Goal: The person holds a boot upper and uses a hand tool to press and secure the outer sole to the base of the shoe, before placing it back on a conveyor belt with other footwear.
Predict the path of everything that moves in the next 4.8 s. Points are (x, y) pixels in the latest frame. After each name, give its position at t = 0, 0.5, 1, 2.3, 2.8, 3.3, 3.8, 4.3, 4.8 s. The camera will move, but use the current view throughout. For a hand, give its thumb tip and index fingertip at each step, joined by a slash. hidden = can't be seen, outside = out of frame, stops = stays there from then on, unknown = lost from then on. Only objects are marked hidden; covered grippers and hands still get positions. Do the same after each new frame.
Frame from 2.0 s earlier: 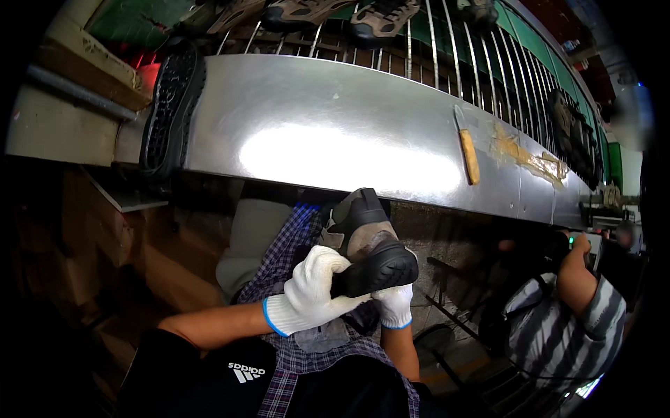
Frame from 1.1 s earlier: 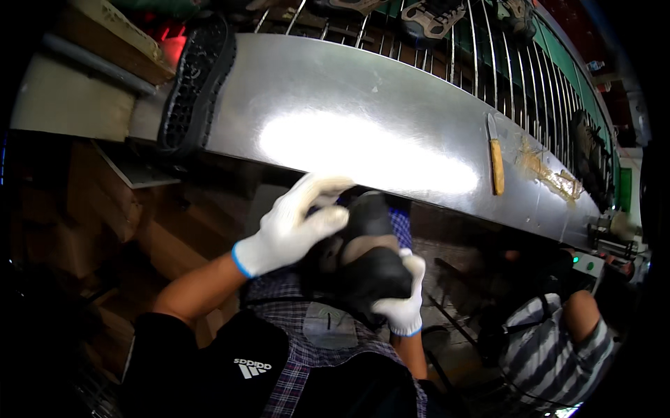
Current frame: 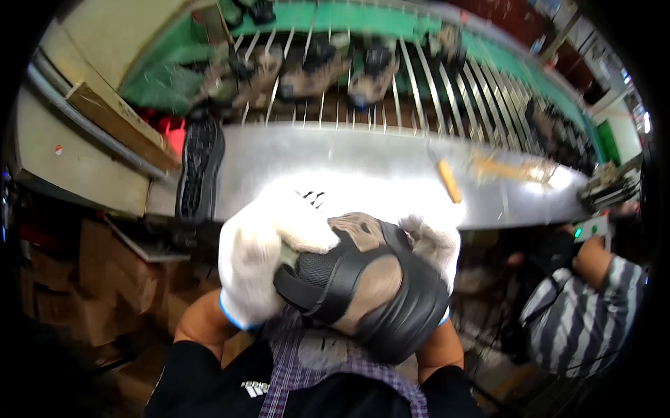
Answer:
brown hiking boot with black sole: (366, 282) (407, 155) (346, 125) (362, 228) (350, 128) (326, 187) (344, 172) (348, 174) (342, 184)
wooden-handled knife tool: (446, 176) (446, 176) (446, 176) (446, 176) (446, 176) (404, 161) (390, 171) (373, 171) hidden
left hand: (298, 246)/(316, 230) (394, 198)/(400, 129) (353, 164)/(342, 111) (364, 303)/(383, 295) (325, 182)/(325, 141) (312, 234)/(280, 207) (346, 205)/(338, 142) (347, 203)/(335, 140) (312, 243)/(280, 213)
right hand: (395, 261)/(403, 224) (418, 113)/(413, 98) (380, 99)/(380, 75) (381, 193)/(379, 205) (416, 177)/(421, 161) (413, 175)/(413, 163) (393, 179)/(408, 173) (381, 185)/(391, 190) (411, 176)/(416, 131)

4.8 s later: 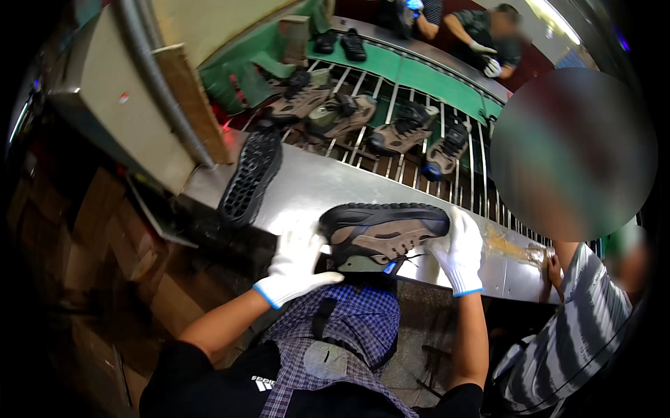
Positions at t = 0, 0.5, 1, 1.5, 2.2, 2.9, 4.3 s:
brown hiking boot with black sole: (382, 234) (418, 191) (456, 222) (407, 295) (497, 194) stops
brown hiking boot upper: (447, 152) (447, 152) (447, 152) (447, 152) (447, 152) (461, 153) (377, 312)
black rubber outer sole: (251, 176) (251, 176) (251, 176) (251, 176) (251, 176) (251, 176) (236, 182)
left hand: (338, 276)/(316, 240) (415, 198)/(400, 146) (442, 248)/(453, 205) (399, 347)/(426, 343) (324, 228)/(323, 212) (325, 226)/(321, 211) (264, 138)/(252, 118)
right hand: (437, 242)/(456, 206) (459, 147)/(442, 138) (475, 234)/(496, 205) (438, 331)/(443, 309) (504, 188)/(503, 188) (474, 169)/(471, 159) (395, 318)/(365, 304)

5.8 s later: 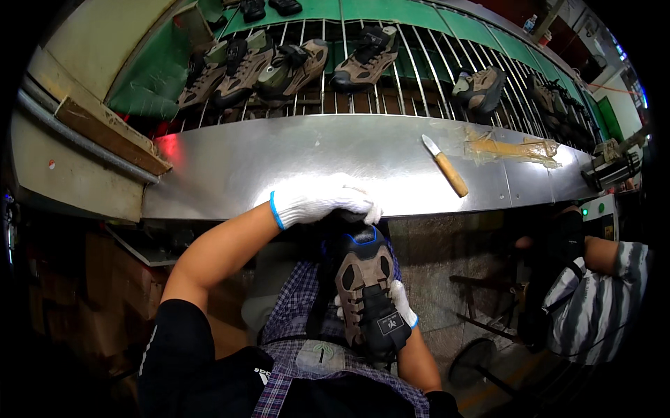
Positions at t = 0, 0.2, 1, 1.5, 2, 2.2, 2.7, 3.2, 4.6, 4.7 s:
brown hiking boot upper: (368, 289) (367, 292) (368, 294) (361, 294) (350, 310) (347, 315) (362, 301) (393, 297) (314, 280) (316, 278)
black rubber outer sole: (340, 225) (335, 231) (339, 239) (361, 212) (345, 226) (338, 236) (329, 256) (366, 266) (358, 262) (358, 259)
left hand: (367, 211)/(365, 221) (373, 221)/(371, 231) (380, 231)/(373, 236) (369, 237)/(384, 224) (318, 249)/(323, 238) (305, 257)/(312, 247) (308, 264)/(349, 237) (386, 238)/(413, 222) (303, 240)/(322, 198) (306, 240)/(325, 197)
right hand: (393, 281)/(349, 280) (389, 278)/(349, 277) (392, 277)/(352, 276) (386, 281)/(350, 278) (373, 301)/(339, 290) (369, 307)/(335, 292) (389, 287)/(346, 277) (427, 289)/(367, 283) (367, 307)/(371, 262) (366, 296)/(369, 253)

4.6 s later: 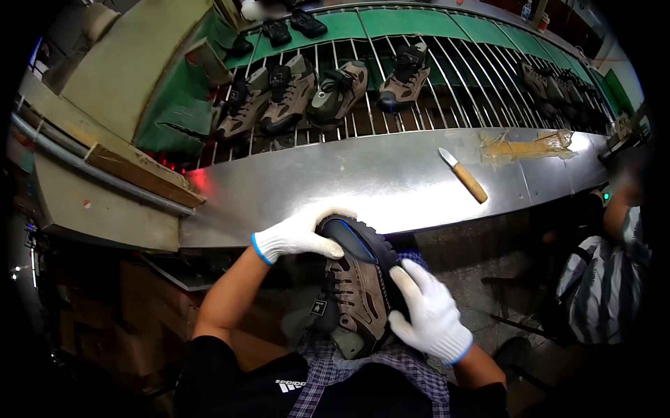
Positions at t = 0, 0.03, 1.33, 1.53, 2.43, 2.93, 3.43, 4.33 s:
brown hiking boot upper: (352, 293) (353, 290) (346, 296) (346, 297) (353, 308) (351, 276) (374, 291) (390, 267)
black rubber outer sole: (389, 274) (390, 272) (388, 303) (390, 306) (390, 309) (375, 251) (423, 298) (404, 304)
left hand: (339, 258)/(353, 218) (342, 257)/(356, 217) (372, 220)/(359, 227) (373, 221)/(354, 230) (314, 216)/(332, 193) (334, 279)/(341, 234) (376, 310)/(377, 258) (399, 325)/(374, 299)
right hand: (400, 312)/(401, 273) (399, 303)/(399, 265) (379, 247)/(377, 221) (378, 249)/(373, 230) (332, 281)/(336, 206) (445, 267)/(399, 239) (439, 286)/(430, 266) (398, 332)/(418, 286)

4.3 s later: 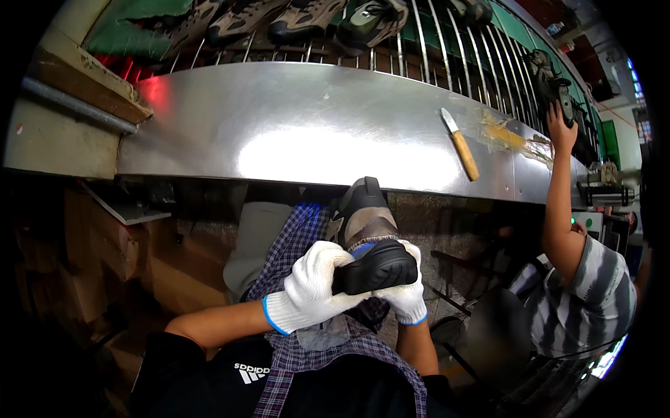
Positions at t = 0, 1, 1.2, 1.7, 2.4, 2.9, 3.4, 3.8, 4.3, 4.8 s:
brown hiking boot upper: (365, 223) (373, 236) (363, 224) (296, 272) (322, 297) (417, 118) (425, 131) (364, 80) (424, 155) (387, 205)
black rubber outer sole: (377, 270) (377, 268) (374, 259) (295, 322) (358, 354) (469, 92) (461, 100) (402, 29) (465, 121) (425, 184)
left hand: (369, 292)/(350, 261) (363, 287)/(335, 231) (336, 271)/(330, 202) (295, 223)/(308, 255) (281, 298)/(324, 263) (421, 180)/(434, 89) (420, 179)/(444, 94) (367, 89)/(345, 16) (436, 217)/(475, 179) (415, 289)/(449, 285)
right hand: (364, 298)/(392, 251) (375, 298)/(397, 252) (368, 296)/(388, 250) (312, 330)/(326, 308) (352, 323)/(383, 245) (504, 77)/(464, 46) (471, 69)/(446, 57) (418, 48)/(430, 2) (483, 163)/(502, 121) (460, 237)/(464, 205)

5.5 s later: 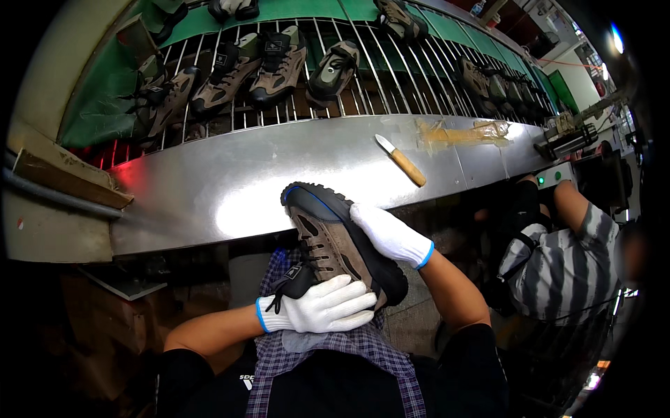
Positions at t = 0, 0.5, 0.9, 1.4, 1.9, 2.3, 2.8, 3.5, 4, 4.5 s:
brown hiking boot upper: (330, 251) (325, 211) (221, 192) (248, 196) (252, 195) (241, 205) (212, 166) (333, 240) (452, 61) (425, 51)
black rubber outer sole: (368, 246) (359, 178) (210, 163) (250, 151) (260, 153) (228, 177) (229, 110) (366, 230) (472, 73) (439, 62)
wooden-handled knife tool: (402, 161) (389, 150) (382, 143) (247, 179) (245, 193) (320, 172) (390, 155) stops
left hand: (353, 315)/(370, 310) (318, 261)/(327, 240) (195, 231)/(179, 229) (246, 206)/(215, 160) (248, 211)/(219, 162) (223, 264)/(192, 248) (207, 187)/(177, 176) (337, 303)/(353, 294) (196, 202)/(179, 184) (175, 188)/(160, 177)
right hand: (350, 212)/(340, 201) (384, 168)/(381, 148) (384, 156)/(385, 147) (258, 195)/(276, 180) (256, 207)/(270, 192) (346, 164)/(345, 129) (283, 151)/(278, 113) (378, 269)/(358, 251) (484, 82)/(469, 82) (282, 177)/(286, 170)

